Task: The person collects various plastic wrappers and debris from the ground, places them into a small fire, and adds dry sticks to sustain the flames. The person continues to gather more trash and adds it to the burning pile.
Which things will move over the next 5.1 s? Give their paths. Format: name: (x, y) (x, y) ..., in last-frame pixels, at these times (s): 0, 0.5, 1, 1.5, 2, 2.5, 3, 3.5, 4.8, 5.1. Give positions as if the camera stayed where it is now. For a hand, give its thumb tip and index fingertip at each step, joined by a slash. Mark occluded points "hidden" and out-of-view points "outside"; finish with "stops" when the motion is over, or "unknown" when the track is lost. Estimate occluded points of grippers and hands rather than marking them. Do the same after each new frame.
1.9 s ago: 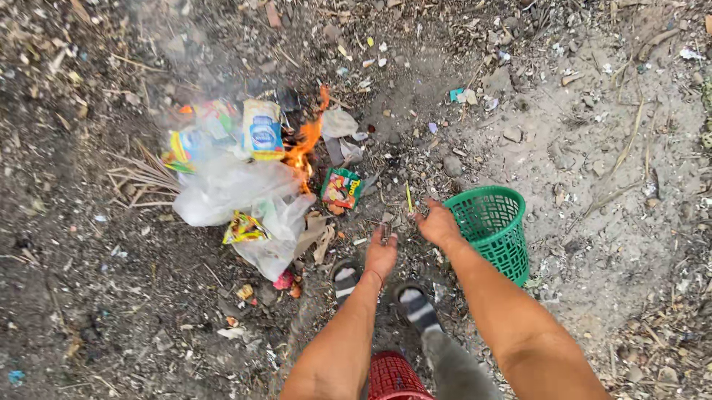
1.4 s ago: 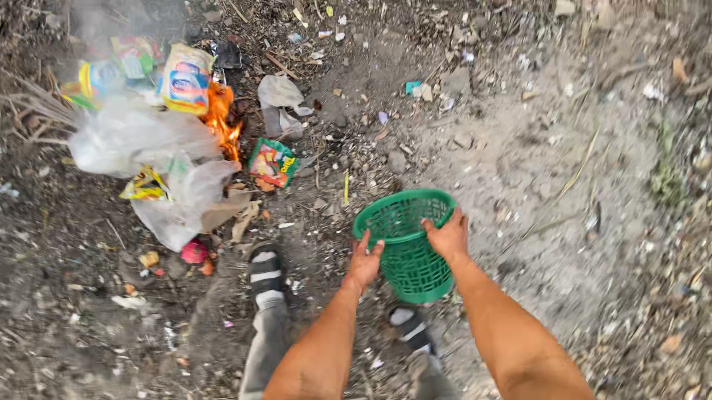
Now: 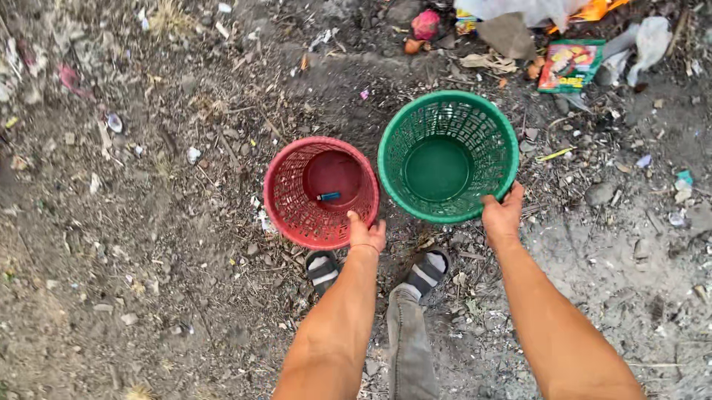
green plastic basket: (446, 158) (323, 172) (247, 168) (249, 174) stops
red plastic basket: (322, 192) (209, 215) (185, 243) (183, 241) (183, 241) (183, 241) (183, 241) (183, 241) hidden hidden
green and red snack wrapper: (570, 66) (570, 66) (570, 66) (570, 66) (570, 66) (570, 66) (570, 66) (570, 66) outside outside
left hand: (353, 214)/(367, 211) (255, 246)/(249, 248) (225, 259)/(233, 250) (270, 232)/(282, 231) (366, 159)/(366, 158) (457, 105)/(454, 106) (532, 129)/(522, 128) (574, 99)/(554, 88) (562, 8)/(558, 5) (579, 78)/(572, 70)
right hand: (487, 198)/(503, 179) (360, 193)/(367, 169) (267, 186)/(277, 162) (306, 160)/(325, 143) (428, 114)/(440, 101) (511, 89)/(527, 72) (588, 115)/(597, 103) (606, 87)/(607, 83) (626, 58)/(630, 52) (641, 68)/(669, 55)

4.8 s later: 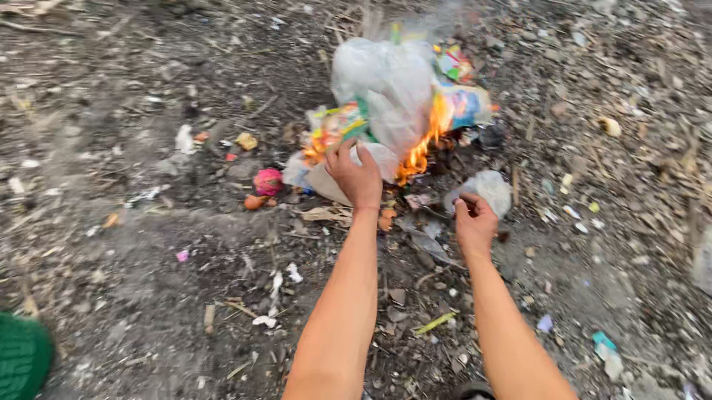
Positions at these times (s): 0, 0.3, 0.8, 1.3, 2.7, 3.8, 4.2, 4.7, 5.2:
green and red snack wrapper: (339, 124) (327, 131) (327, 131) (327, 131) (327, 131) hidden hidden hidden hidden
crumpled grayish-white plastic scrap: (485, 192) (485, 192) (476, 191) (455, 202) (359, 115) stops
small clear plastic bag: (703, 261) (703, 261) (703, 261) (703, 261) (703, 261) (703, 261) outside (606, 212) (585, 215)
left hand: (363, 150)/(361, 149) (422, 226)/(411, 217) (422, 217)/(415, 199) (427, 213)/(424, 210) (329, 142)/(333, 143) (680, 261)/(658, 246) (678, 260)/(656, 248) (661, 217)/(631, 205) (612, 215)/(599, 203)
right hand: (461, 202)/(463, 196) (488, 214)/(508, 199) (471, 214)/(491, 193) (450, 228)/(463, 206) (369, 134)/(377, 125) outside outside (630, 224)/(617, 213) (684, 204)/(697, 184)

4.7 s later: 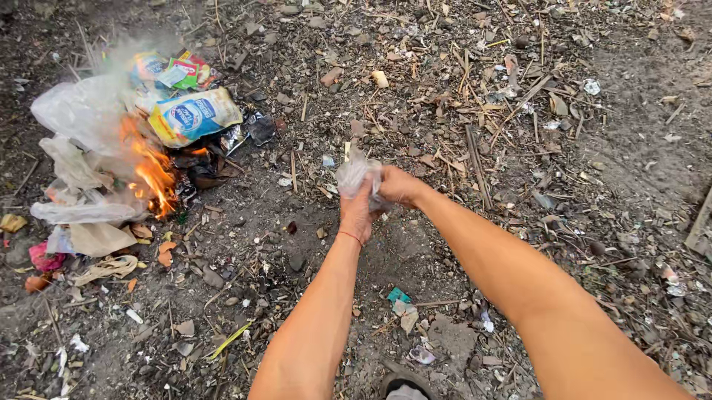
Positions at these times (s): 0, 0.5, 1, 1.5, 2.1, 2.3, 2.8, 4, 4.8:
small clear plastic bag: (360, 180) (356, 186) (344, 191) (331, 200) (306, 218) (304, 219) (310, 207) (288, 227) (229, 221)
left hand: (368, 180)/(359, 171) (359, 183)/(347, 174) (348, 187)/(327, 183) (332, 193)/(315, 191) (313, 215)/(295, 207) (310, 215)/(291, 207) (313, 197)/(307, 193) (282, 218)/(277, 216) (223, 219)/(222, 213)
right hand: (367, 189)/(360, 180) (437, 145)/(444, 122) (434, 130)/(438, 109) (369, 156)/(375, 151) (355, 175)/(357, 170) (350, 179)/(353, 175) (314, 201)/(316, 197) (326, 162)/(322, 161) (222, 224)/(220, 219)

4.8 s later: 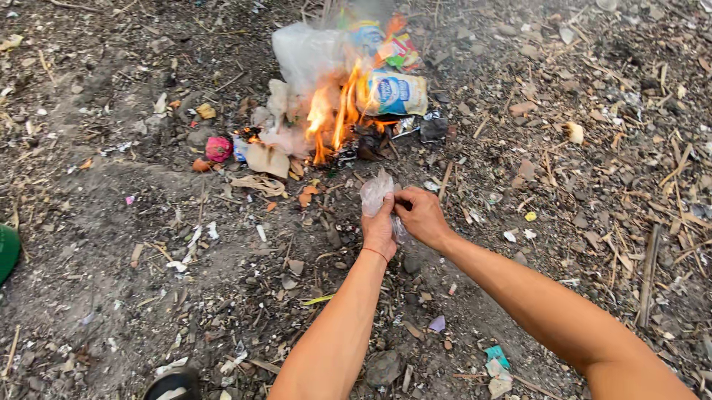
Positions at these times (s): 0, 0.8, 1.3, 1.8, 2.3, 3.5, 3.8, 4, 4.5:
small clear plastic bag: (380, 200) (262, 153) (262, 93) (277, 107) (295, 139) (317, 146) (332, 149) (340, 147) (356, 148)
left hand: (388, 197)/(385, 191) (275, 166)/(284, 169) (261, 110)/(262, 106) (265, 124)/(268, 120) (291, 160)/(295, 160) (315, 185)/(314, 175) (334, 193)/(330, 182) (342, 191)/(336, 179) (343, 196)/(337, 182)
right hand: (394, 203)/(393, 198) (276, 192)/(268, 168) (261, 115)/(280, 106) (263, 184)/(273, 180) (284, 218)/(293, 214) (321, 241)/(330, 237) (357, 233)/(364, 232) (403, 225)/(411, 225) (437, 197)/(447, 201)

